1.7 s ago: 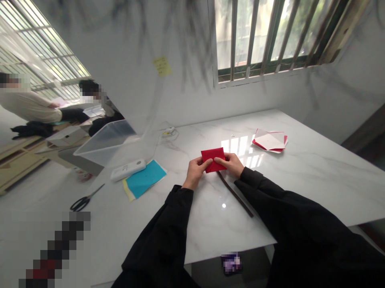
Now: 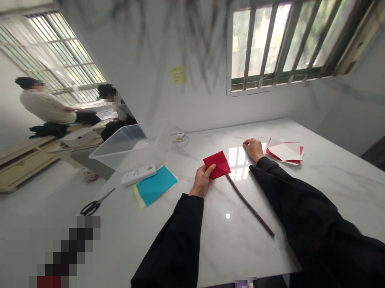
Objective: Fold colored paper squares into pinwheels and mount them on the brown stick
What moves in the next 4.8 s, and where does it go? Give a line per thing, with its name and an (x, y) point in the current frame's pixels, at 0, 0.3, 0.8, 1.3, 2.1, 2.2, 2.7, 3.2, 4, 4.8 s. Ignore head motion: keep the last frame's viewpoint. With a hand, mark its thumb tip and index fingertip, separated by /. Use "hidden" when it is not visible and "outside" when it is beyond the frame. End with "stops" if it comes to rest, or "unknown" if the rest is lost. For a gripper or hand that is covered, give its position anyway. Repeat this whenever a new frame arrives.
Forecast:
red folded paper square: (217, 165) (216, 165) (220, 167) (221, 169) (198, 160) (202, 160) (206, 162) (206, 162) (217, 165) (220, 167)
small metal pin: hidden (238, 151) (235, 163) (235, 163) (233, 163) (229, 161) (225, 163) (223, 164) (233, 163) (226, 167)
left hand: (216, 164)/(216, 162) (215, 164)/(215, 162) (219, 166)/(218, 165) (221, 167)/(220, 166) (200, 159)/(198, 159) (201, 159)/(200, 159) (205, 159)/(205, 160) (206, 160)/(205, 160) (217, 165)/(215, 162) (220, 165)/(219, 163)
right hand: (245, 144)/(243, 145) (241, 150)/(240, 151) (236, 163)/(236, 164) (236, 161)/(236, 164) (234, 164)/(233, 163) (232, 162)/(230, 161) (228, 163)/(226, 163) (226, 163)/(225, 165) (234, 164)/(233, 162) (227, 167)/(229, 166)

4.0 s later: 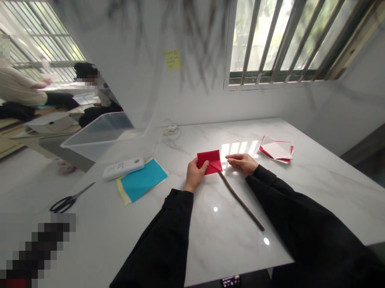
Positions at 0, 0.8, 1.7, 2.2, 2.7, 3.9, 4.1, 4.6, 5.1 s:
red folded paper square: (210, 162) (213, 163) (217, 164) (217, 164) (218, 164) (219, 165) (227, 158) (235, 165) (232, 165)
brown stick: (238, 198) (238, 198) (238, 198) (238, 198) (238, 198) (238, 198) (238, 198) (203, 195) (206, 191)
small metal pin: (226, 159) (220, 163) (218, 164) (218, 164) hidden hidden hidden hidden hidden
left hand: (211, 161)/(208, 158) (213, 162)/(212, 159) (218, 162)/(217, 159) (218, 162)/(216, 158) (218, 162)/(217, 158) (219, 162)/(217, 160) (218, 164)/(218, 161) (211, 172)/(214, 171) (216, 168)/(216, 162)
right hand: (227, 160)/(226, 159) (220, 164)/(222, 162) (218, 165)/(221, 162) (219, 163)/(222, 156) (220, 163)/(222, 148) (219, 165)/(219, 159) (226, 159)/(225, 154) (234, 166)/(233, 162) (231, 165)/(230, 165)

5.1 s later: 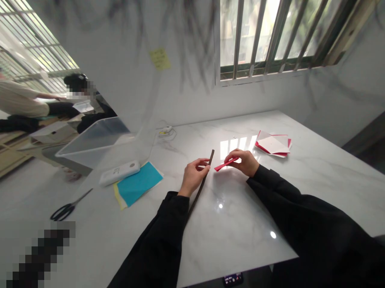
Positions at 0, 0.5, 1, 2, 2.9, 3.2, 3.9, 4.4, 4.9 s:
red folded paper square: (227, 163) (229, 160) (230, 160) (229, 158) (209, 144) (214, 151) stops
brown stick: (199, 192) (198, 188) (198, 189) (197, 192) (200, 195) (198, 202) (201, 200) stops
small metal pin: hidden hidden hidden hidden (209, 143) (214, 151) stops
left hand: (211, 167)/(210, 161) (216, 170)/(216, 163) (218, 172)/(218, 164) (219, 174)/(219, 166) (206, 165)/(207, 165) (210, 170)/(207, 168) stops
right hand: (226, 164)/(225, 163) (229, 158)/(228, 159) (229, 158)/(228, 158) (229, 161)/(227, 152) (241, 167)/(241, 161) (237, 155)/(234, 149) (233, 168)/(228, 169) (229, 166)/(224, 162) (231, 167)/(225, 164)

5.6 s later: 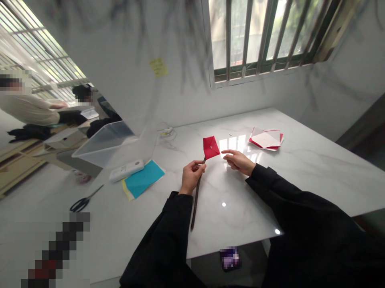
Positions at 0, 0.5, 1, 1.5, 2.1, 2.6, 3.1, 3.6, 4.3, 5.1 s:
red folded paper square: (211, 147) (212, 147) (211, 147) (212, 147) (215, 148) (215, 149) (210, 140) (198, 141) (198, 150) (201, 153)
brown stick: (197, 189) (198, 188) (198, 188) (198, 189) (197, 191) (197, 191) (200, 182) (207, 182) (209, 188) (212, 192)
small metal pin: (211, 147) (212, 147) (212, 147) (212, 147) (214, 148) (215, 149) (210, 139) (198, 140) (198, 149) (201, 152)
left hand: (207, 165)/(204, 164) (207, 164)/(205, 164) (208, 165)/(205, 164) (208, 164)/(205, 164) (209, 166)/(207, 165) (210, 166)/(207, 165) (206, 160)/(206, 157) (202, 155)/(203, 153) (196, 149)/(195, 152) (199, 149)/(200, 153)
right hand: (223, 158)/(221, 153) (225, 161)/(221, 157) (223, 163)/(219, 161) (220, 166)/(215, 166) (230, 166)/(228, 170) (229, 167)/(222, 164) (212, 173)/(210, 180) (206, 178)/(208, 183) (208, 188)/(208, 193) (207, 151)/(207, 152)

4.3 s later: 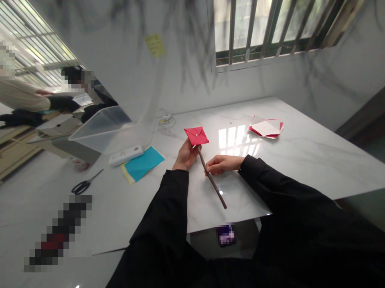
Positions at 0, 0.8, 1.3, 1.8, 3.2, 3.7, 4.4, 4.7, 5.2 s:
red folded paper square: (197, 136) (199, 139) (201, 140) (207, 139) (202, 142) (196, 141) (198, 141) (203, 140) (208, 143)
brown stick: (208, 172) (210, 176) (204, 180) (205, 176) stops
small metal pin: (196, 135) (199, 139) (201, 139) (207, 139) (207, 143) hidden hidden hidden hidden
left hand: (194, 135)/(194, 138) (197, 136)/(198, 139) (200, 138)/(200, 140) (193, 136)/(193, 137) (202, 141)/(199, 139) (195, 141)/(193, 138) (197, 140)/(194, 138) (198, 137)/(199, 137) (203, 136)/(204, 135)
right hand: (206, 172)/(206, 177) (205, 137)/(206, 139) (205, 140)/(205, 140) (210, 139)/(212, 140) (208, 143)/(208, 145) (218, 150)/(215, 151) (228, 131)/(227, 125) (217, 136)/(217, 127) (208, 149)/(216, 125)

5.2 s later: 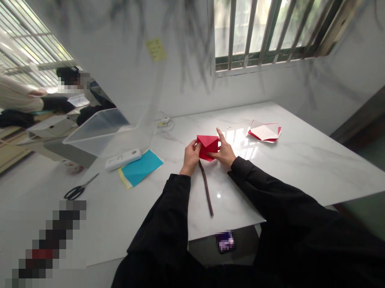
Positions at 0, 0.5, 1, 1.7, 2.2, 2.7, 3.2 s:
red folded paper square: (208, 147) (208, 138) (207, 139) (210, 144) (209, 145) (206, 147) (159, 140)
left hand: (204, 140)/(204, 139) (203, 146)/(191, 133) (198, 144)/(192, 141) (199, 147)/(197, 146) (196, 146)/(194, 141) (195, 143)/(197, 139) (155, 140)/(150, 127)
right hand: (208, 153)/(216, 129) (220, 138)/(219, 137) (221, 143)/(220, 134) (221, 145)/(214, 137) (218, 140)/(217, 136) (218, 140)/(217, 136) (215, 142)/(214, 140)

